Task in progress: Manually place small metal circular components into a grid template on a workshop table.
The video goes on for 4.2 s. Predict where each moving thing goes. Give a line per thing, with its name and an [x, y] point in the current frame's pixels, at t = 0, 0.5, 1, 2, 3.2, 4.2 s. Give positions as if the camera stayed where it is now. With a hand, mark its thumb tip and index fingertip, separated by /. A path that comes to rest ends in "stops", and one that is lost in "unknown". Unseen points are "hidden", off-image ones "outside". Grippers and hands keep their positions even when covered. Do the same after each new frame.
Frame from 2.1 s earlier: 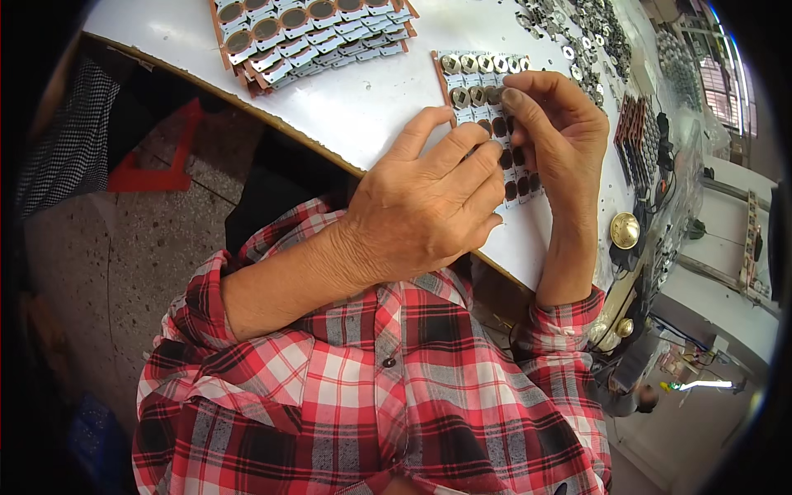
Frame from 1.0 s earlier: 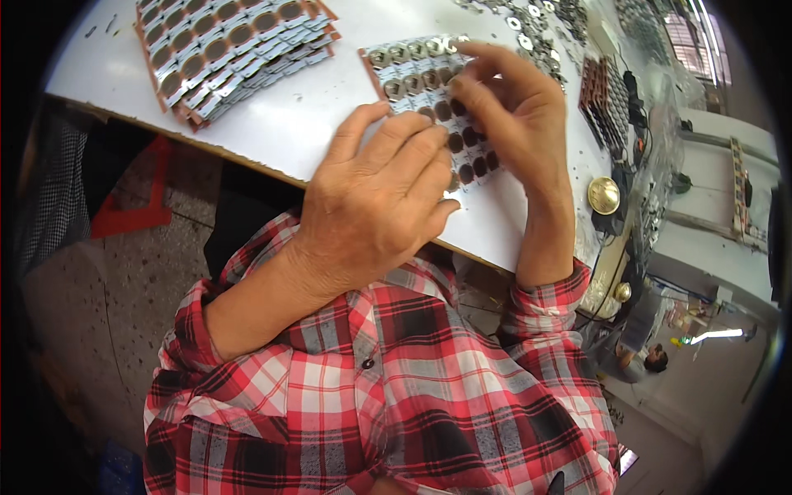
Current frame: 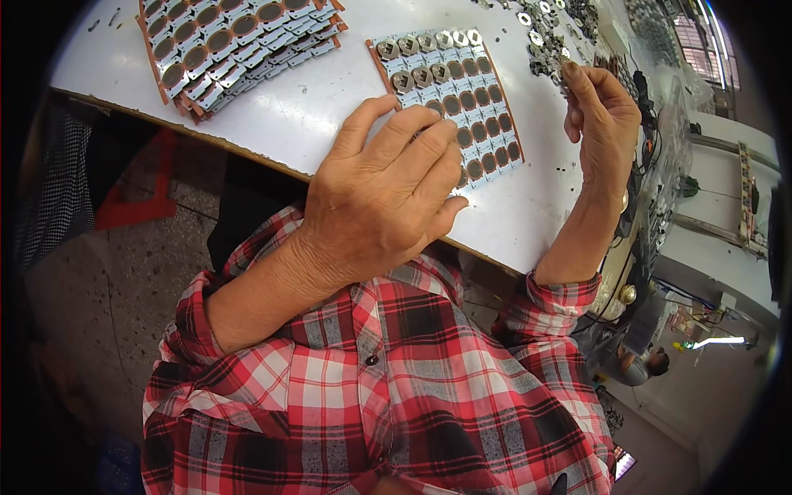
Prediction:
small silver metal disc: hidden hidden hidden [545, 84] [458, 69] [458, 69]
left hand: [448, 199]/[456, 148] [446, 200]/[456, 149] [449, 200]/[458, 149] [447, 201]/[458, 149] [455, 201]/[450, 166] [448, 200]/[455, 148]
right hand: [568, 67]/[565, 73] [559, 74]/[557, 71] [544, 77]/[543, 72] [549, 86]/[550, 83] [469, 76]/[466, 59] [591, 80]/[584, 75]

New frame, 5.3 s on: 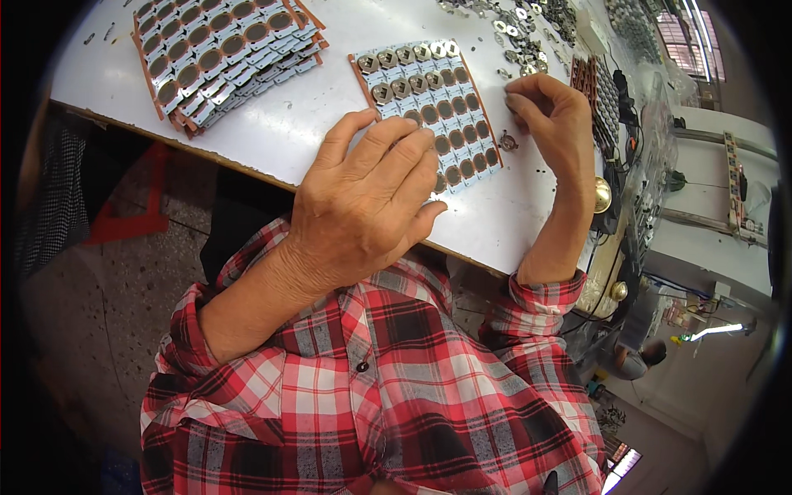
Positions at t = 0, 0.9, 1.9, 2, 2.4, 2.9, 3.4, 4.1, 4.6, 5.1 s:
small silver metal disc: [507, 141] [507, 141] [507, 141] [505, 138] [544, 115] hidden hidden hidden hidden hidden
small silver metal disc: [510, 98] [449, 76] stops
small silver metal disc: hidden hidden hidden hidden hidden [506, 86] [463, 73] [465, 75] [464, 74] [457, 67]
right hand: [511, 97]/[508, 90] [456, 75]/[454, 66] [525, 86]/[524, 72] [508, 132]/[509, 123] [544, 109]/[543, 99] [518, 82]/[519, 77] [475, 75]/[469, 75] [469, 80]/[477, 90] [468, 83]/[467, 72] [542, 73]/[542, 65]

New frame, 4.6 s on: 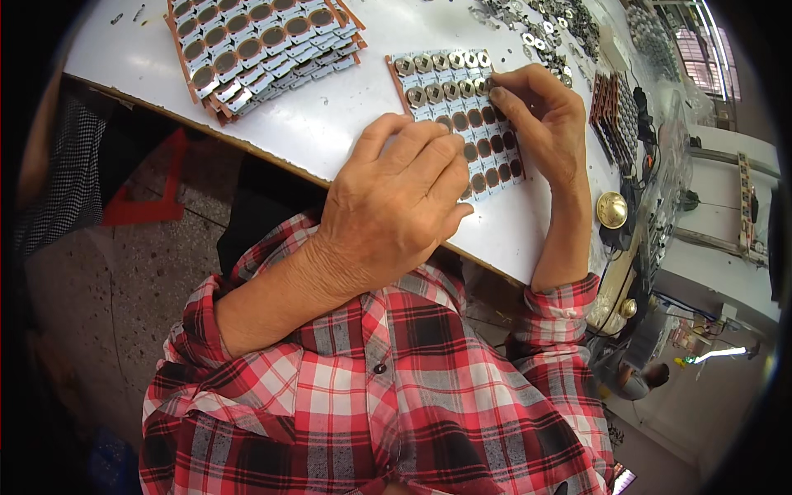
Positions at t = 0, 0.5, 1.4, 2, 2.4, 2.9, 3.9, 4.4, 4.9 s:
small silver metal disc: hidden [523, 82] [528, 84] [472, 147] [461, 148] [452, 142] [431, 125] [420, 129] [425, 124]
left hand: [454, 210]/[462, 163] [450, 204]/[460, 156] [449, 204]/[458, 154] [459, 167]/[451, 155] [444, 158]/[441, 152] [438, 162]/[433, 162] [431, 187]/[418, 113] [429, 186]/[417, 115] [427, 182]/[411, 115]
right hand: [494, 93]/[494, 81] [565, 87]/[565, 79] [530, 93]/[531, 85] [483, 147]/[483, 129] [473, 153]/[467, 139] [475, 125]/[460, 115] [441, 125]/[440, 107] [438, 127]/[431, 114] [529, 93]/[525, 69]

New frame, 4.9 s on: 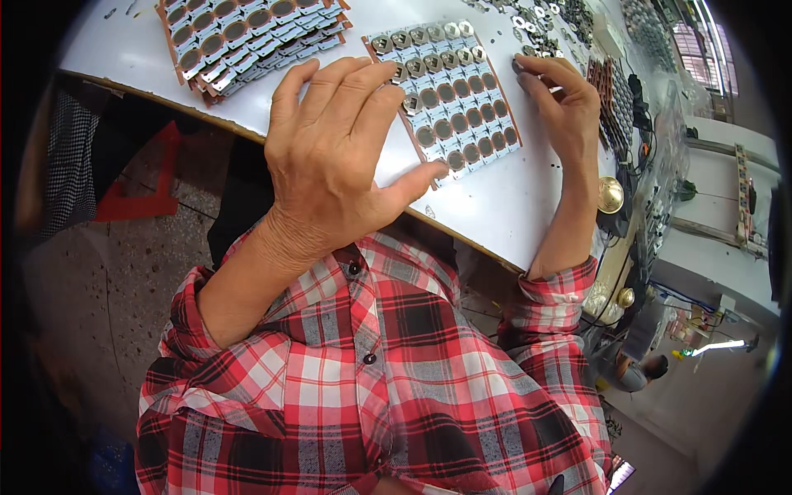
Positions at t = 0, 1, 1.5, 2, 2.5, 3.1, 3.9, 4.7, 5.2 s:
small silver metal disc: [519, 66] [427, 103] [433, 98] stops
small silver metal disc: hidden hidden hidden hidden hidden [551, 102] [451, 93] stops
left hand: [418, 163]/[400, 94] [426, 171]/[415, 133] [431, 189]/[420, 130] [430, 189]/[419, 130] [423, 182]/[412, 127] [426, 179]/[413, 124] [430, 184]/[433, 121] stops
right hand: [522, 78]/[518, 53] [448, 93]/[443, 101] [446, 90]/[445, 94] [446, 99]/[439, 87] [433, 98]/[426, 87] [547, 104]/[546, 95] [458, 90]/[457, 77] [544, 80]/[544, 69] [550, 88]/[548, 86]

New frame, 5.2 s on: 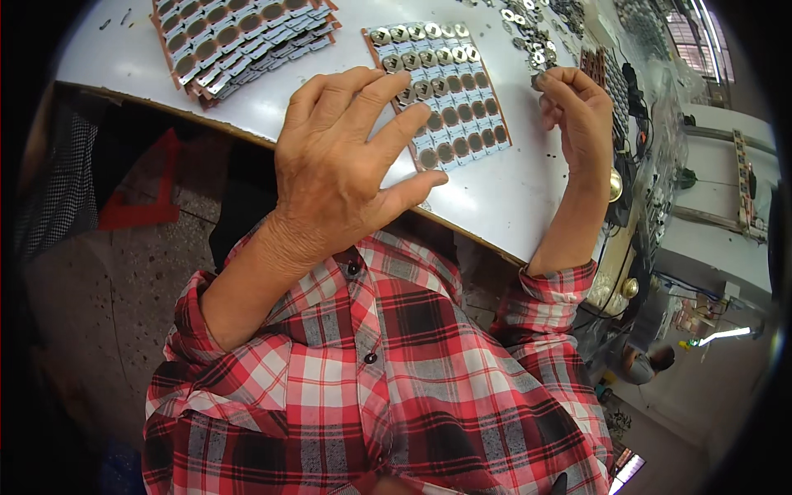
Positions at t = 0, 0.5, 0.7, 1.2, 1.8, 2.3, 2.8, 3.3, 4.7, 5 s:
small silver metal disc: [540, 82] [462, 80] [452, 81] stops
small silver metal disc: hidden hidden hidden hidden hidden hidden hidden [531, 66] [465, 76] [464, 75]
left hand: [421, 173]/[420, 113] [421, 175]/[422, 112] [427, 176]/[430, 115] [428, 173]/[435, 110] [424, 175]/[437, 107] [416, 169]/[434, 102] [415, 165]/[432, 105] [413, 163]/[430, 102] [422, 168]/[443, 108] [425, 169]/[436, 109]
right hand: [541, 78]/[539, 76] [474, 72]/[468, 62] [468, 78]/[461, 70] [471, 89]/[463, 74] [459, 78]/[454, 67] [463, 76]/[458, 63] [568, 78]/[571, 67] [539, 71]/[531, 68] [470, 77]/[462, 65] [550, 76]/[547, 66]

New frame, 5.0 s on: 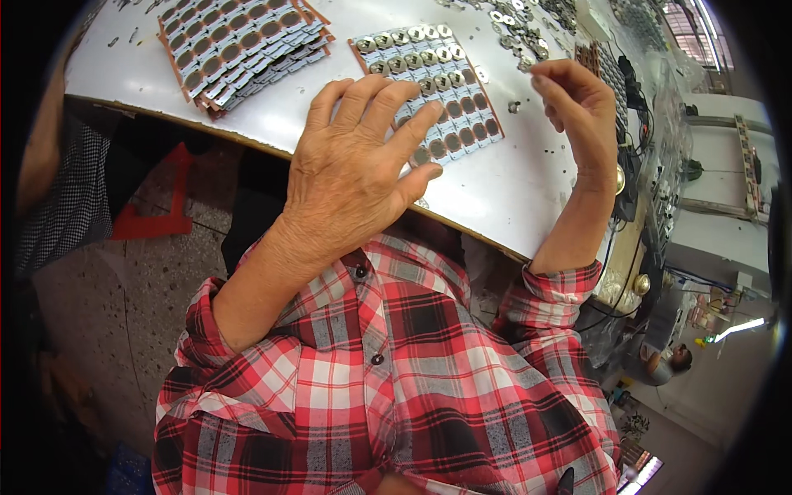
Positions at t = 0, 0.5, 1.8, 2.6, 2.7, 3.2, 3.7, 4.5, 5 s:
small silver metal disc: [514, 106] [521, 85] [483, 72] [465, 74] stops
small silver metal disc: hidden hidden hidden hidden hidden hidden hidden [509, 72] [429, 110]
right hand: [542, 73]/[539, 64] [515, 91]/[515, 85] [495, 66]/[479, 58] [482, 73]/[478, 65] [483, 72]/[477, 64] [476, 76]/[469, 67] [512, 77]/[504, 56] [513, 70]/[507, 58] [442, 109]/[429, 95]

